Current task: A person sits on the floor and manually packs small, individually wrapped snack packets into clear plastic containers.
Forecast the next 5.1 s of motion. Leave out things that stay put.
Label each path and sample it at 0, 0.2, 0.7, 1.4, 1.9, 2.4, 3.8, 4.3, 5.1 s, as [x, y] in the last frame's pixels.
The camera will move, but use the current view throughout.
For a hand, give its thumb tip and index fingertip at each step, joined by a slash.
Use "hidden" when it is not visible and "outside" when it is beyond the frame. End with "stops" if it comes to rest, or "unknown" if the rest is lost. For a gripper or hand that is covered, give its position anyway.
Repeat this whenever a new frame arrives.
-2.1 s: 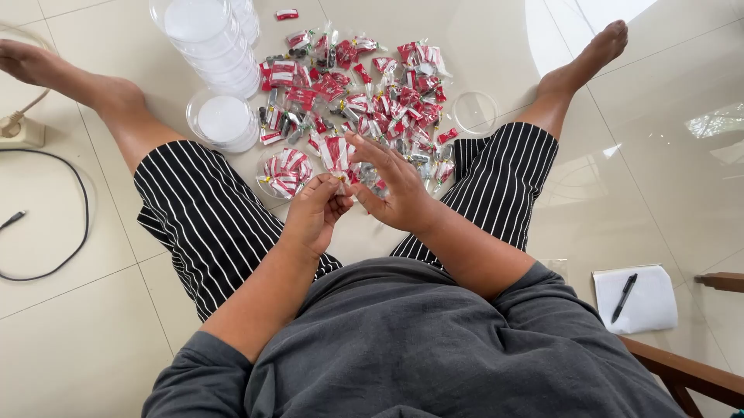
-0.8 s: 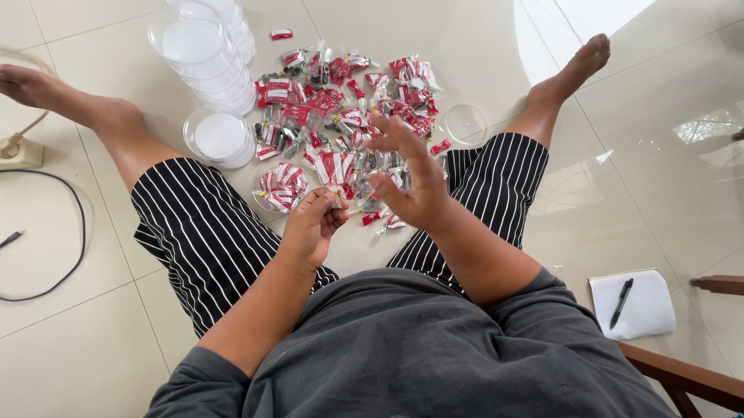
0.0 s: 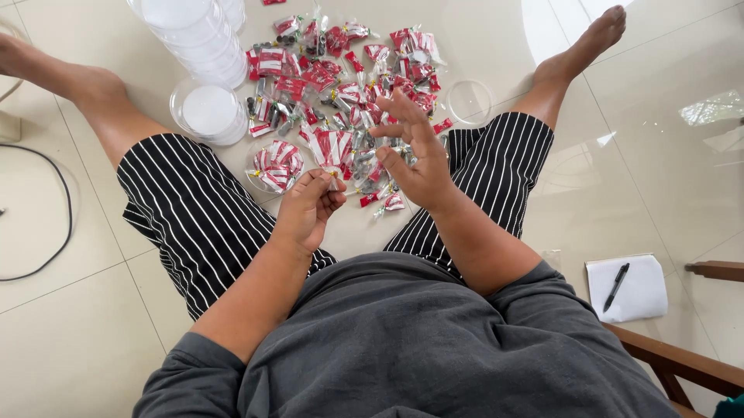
clear bag of red-and-white snack packets with gold twist tie: [330, 152] [330, 152] [330, 153] [330, 153] [330, 154] [332, 154] [341, 164] stops
left hand: [325, 177]/[325, 177] [325, 176]/[325, 177] [327, 176]/[326, 177] [327, 177]/[326, 178] [327, 178]/[326, 179] [327, 179]/[327, 180] [342, 184]/[340, 185] [343, 190]/[341, 190] [347, 196]/[351, 192]
right hand: [381, 149]/[396, 92] [371, 159]/[371, 118] [365, 166]/[358, 127] [364, 167]/[356, 128] [368, 161]/[367, 116] [380, 143]/[389, 93] [349, 182]/[346, 182] [348, 187]/[349, 186] [353, 189]/[356, 185]

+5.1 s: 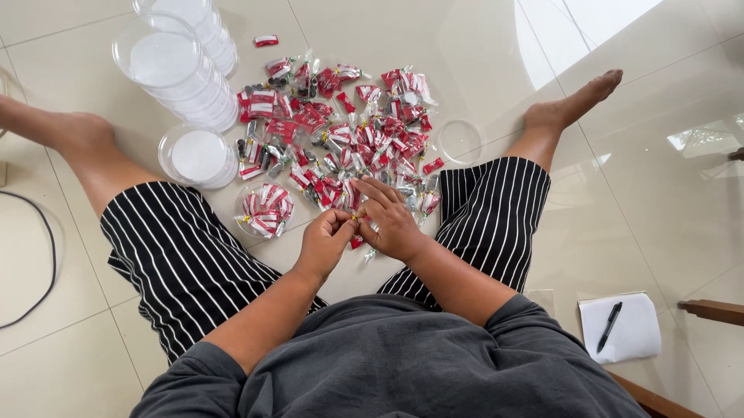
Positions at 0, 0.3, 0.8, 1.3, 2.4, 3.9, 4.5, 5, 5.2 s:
clear bag of red-and-white snack packets with gold twist tie: [350, 201] [340, 198] [343, 184] [336, 179] [339, 160] [342, 219] [348, 218] [353, 217] [346, 226]
left hand: [354, 225]/[358, 221] [353, 220]/[354, 221] [350, 211]/[347, 207] [349, 204]/[343, 203] [340, 190]/[335, 184] [356, 222]/[349, 199] [356, 222]/[355, 204] [348, 216]/[348, 209] [345, 213]/[343, 208]
right hand: [360, 218]/[363, 215] [356, 217]/[358, 216] [355, 205]/[358, 203] [354, 206]/[352, 198] [355, 182]/[356, 191] [356, 208]/[354, 202] [358, 207]/[360, 205] [357, 213]/[355, 212] [356, 214]/[351, 207]

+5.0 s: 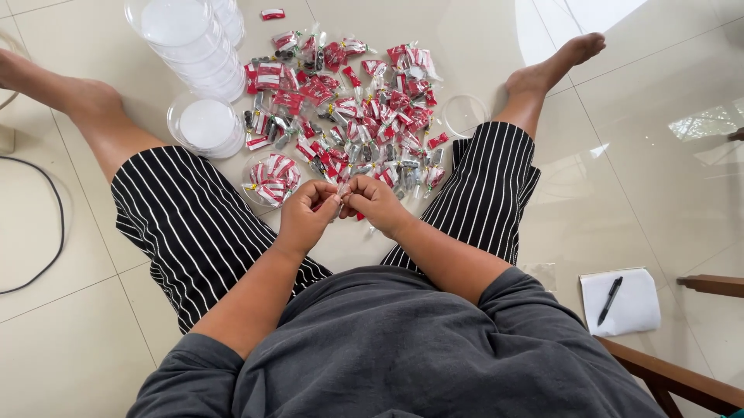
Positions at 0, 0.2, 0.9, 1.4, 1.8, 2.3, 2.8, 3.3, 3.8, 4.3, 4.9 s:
clear bag of red-and-white snack packets with gold twist tie: [341, 202] [333, 211] [334, 216] [335, 220] [337, 219] [339, 217] [336, 214] [338, 212] [333, 217] [336, 210] [334, 208]
right hand: [345, 198]/[343, 196] [344, 198]/[338, 191] [339, 204]/[326, 184] [343, 204]/[343, 199] [342, 205]/[347, 200] [342, 207]/[345, 205] [341, 208]/[344, 205] [341, 200]/[343, 198] [342, 204]/[343, 203] stops

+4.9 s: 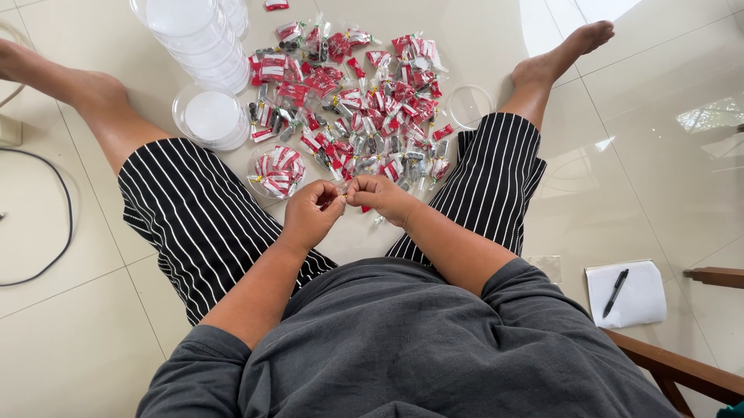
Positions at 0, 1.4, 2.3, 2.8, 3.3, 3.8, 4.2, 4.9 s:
clear bag of red-and-white snack packets with gold twist tie: [337, 200] [341, 204] [341, 209] [339, 200] [353, 168] [350, 183] [350, 191] [357, 196]
left hand: [341, 201]/[338, 199] [336, 195]/[337, 192] [339, 195]/[336, 196] [332, 183]/[331, 184] [341, 150]/[337, 147] [340, 159]/[337, 161] [340, 169]/[338, 172] [355, 182]/[351, 177]
right hand: [349, 200]/[352, 197] [350, 205]/[351, 201] [346, 191]/[344, 189] [348, 185]/[343, 183] [362, 141]/[353, 141] [361, 158]/[351, 154] [366, 165]/[349, 165] [362, 175]/[361, 173]

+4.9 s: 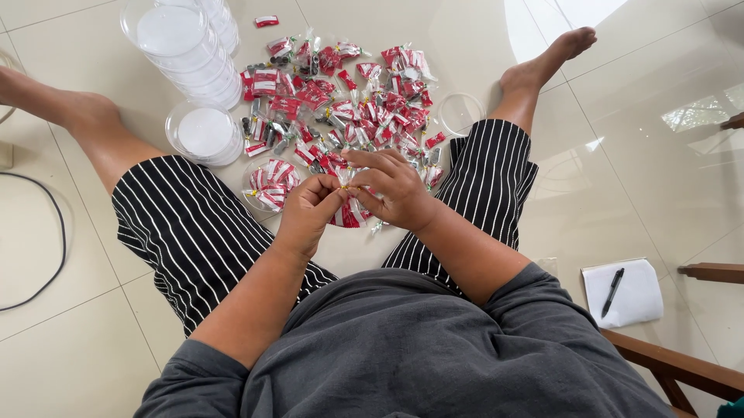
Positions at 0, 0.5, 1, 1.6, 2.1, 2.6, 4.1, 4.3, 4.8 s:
clear bag of red-and-white snack packets with gold twist tie: [348, 208] [341, 202] [346, 200] [353, 197] [340, 193] [335, 187] [340, 210] [346, 214] [345, 206]
left hand: [345, 194]/[341, 189] [338, 194]/[333, 191] [344, 203]/[342, 199] [347, 203]/[344, 195] [327, 177]/[324, 166] [325, 180]/[321, 171] [332, 194]/[329, 185] stops
right hand: [351, 187]/[350, 185] [350, 190]/[349, 190] [356, 188]/[353, 194] [358, 185]/[358, 188] [351, 176]/[355, 177] [344, 182]/[350, 182] [345, 177]/[351, 183] [355, 180]/[361, 179] [361, 175]/[360, 164]

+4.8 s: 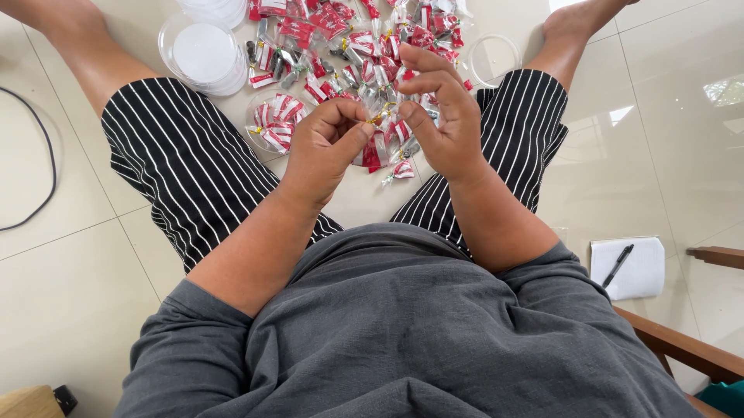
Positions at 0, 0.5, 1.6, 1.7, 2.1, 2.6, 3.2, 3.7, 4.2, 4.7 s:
right hand: [400, 108]/[400, 93] [384, 126]/[387, 112] [378, 120]/[386, 124] [379, 120]/[387, 124] [388, 121]/[387, 119] [387, 125]/[394, 121] [376, 123]/[383, 127] [389, 122]/[390, 126] [381, 134]/[380, 132] [379, 136]/[376, 127]

